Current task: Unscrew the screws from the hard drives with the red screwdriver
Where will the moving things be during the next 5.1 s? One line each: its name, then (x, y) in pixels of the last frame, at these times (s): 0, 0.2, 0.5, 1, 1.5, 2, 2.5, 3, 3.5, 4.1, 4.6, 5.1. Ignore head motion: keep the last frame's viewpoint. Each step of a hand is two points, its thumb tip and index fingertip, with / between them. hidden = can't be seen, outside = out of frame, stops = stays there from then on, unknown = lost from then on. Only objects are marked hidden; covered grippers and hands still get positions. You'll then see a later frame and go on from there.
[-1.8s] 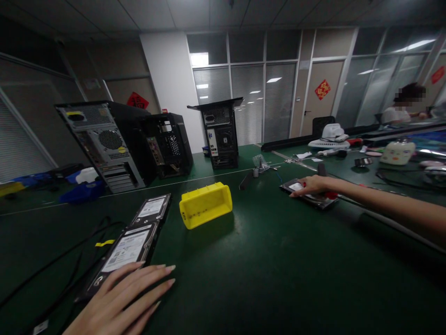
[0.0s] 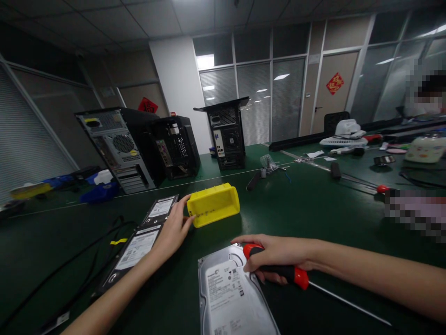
red and black screwdriver: hidden (289, 273) (300, 264) (301, 263) (301, 263) (300, 263) (301, 263) (302, 263) (302, 264) (301, 264) stops
left hand: (193, 215)/(192, 196) (192, 213)/(190, 194) (203, 220)/(204, 210) (201, 217)/(203, 219) (210, 216)/(210, 214) (212, 219)/(212, 219) (211, 216)/(211, 214) (209, 218)/(210, 215) (211, 218)/(213, 214) (194, 250)/(198, 248) (191, 270)/(203, 259) (191, 272)/(203, 257)

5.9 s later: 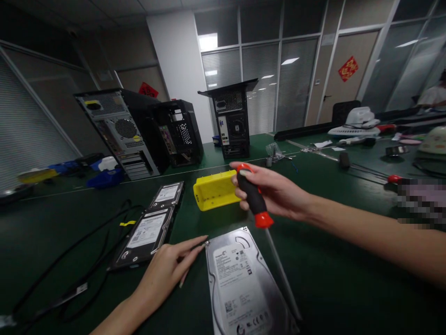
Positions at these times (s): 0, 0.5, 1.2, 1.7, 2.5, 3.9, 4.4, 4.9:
red and black screwdriver: (258, 207) (201, 190) (204, 192) (204, 191) (203, 193) (190, 195) stops
right hand: (244, 178)/(234, 167) (188, 173)/(188, 144) (193, 173)/(193, 146) (194, 172)/(194, 146) (181, 179)/(193, 153) (159, 178)/(169, 155) (163, 172)/(174, 160) (163, 176)/(175, 164)

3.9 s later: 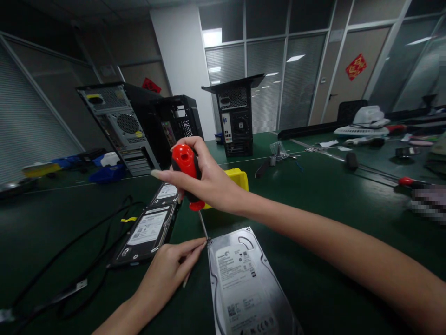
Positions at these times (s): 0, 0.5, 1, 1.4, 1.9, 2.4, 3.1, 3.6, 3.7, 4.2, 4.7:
right hand: (161, 174)/(171, 149) (165, 167)/(177, 155) (165, 171)/(178, 159) (166, 162)/(156, 155) (170, 157)/(159, 150) (170, 152)/(164, 152) (146, 168)/(164, 163) (158, 154)/(158, 163) (160, 155)/(169, 162) (156, 169)/(162, 161) (165, 156)/(159, 162)

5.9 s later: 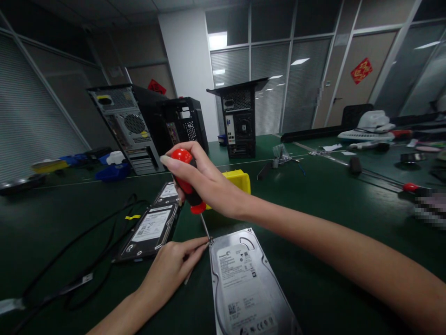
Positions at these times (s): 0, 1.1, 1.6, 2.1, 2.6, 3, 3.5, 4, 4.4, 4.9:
red and black screwdriver: (194, 195) (196, 190) (196, 192) (199, 190) (202, 187) (206, 188) (203, 192) (206, 191) (206, 189) (204, 193)
right hand: (164, 164)/(170, 157) (178, 158)/(191, 152) (169, 169)/(188, 156) (177, 164)/(193, 158) (190, 154)/(198, 156) (190, 155)/(201, 155) (188, 158)/(196, 161) (198, 152)/(195, 162) (198, 150)/(195, 161) (192, 155)/(188, 163)

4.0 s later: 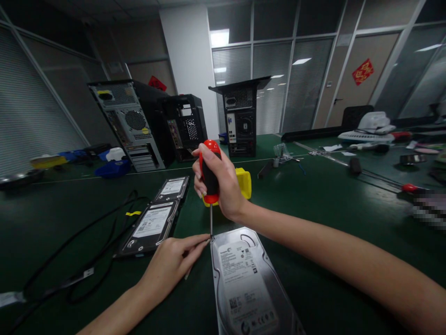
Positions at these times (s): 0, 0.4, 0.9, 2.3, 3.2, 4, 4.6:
red and black screwdriver: (211, 186) (211, 184) (209, 188) (211, 185) (207, 188) (203, 191) (203, 189)
right hand: (204, 148)/(200, 157) (205, 145)/(200, 156) (199, 149)/(193, 158) (203, 147)/(203, 159) (197, 154)/(194, 157) (175, 176)/(188, 158) (180, 170)/(191, 158)

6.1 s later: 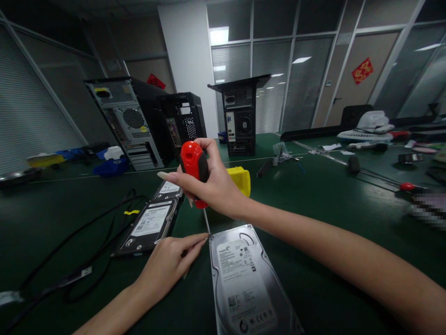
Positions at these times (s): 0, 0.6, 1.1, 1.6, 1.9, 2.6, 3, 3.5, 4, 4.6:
red and black screwdriver: (198, 190) (200, 188) (201, 189) (199, 188) (195, 187) (197, 187) (199, 187) (200, 186) (207, 186) (204, 185)
right hand: (169, 179)/(189, 148) (180, 161)/(191, 148) (186, 158)/(190, 151) (178, 164)/(190, 154) (186, 154)/(181, 164) (183, 158)/(186, 156) (184, 161)/(192, 155) (198, 150)/(189, 161) (186, 162)/(200, 157) (187, 160)/(196, 156)

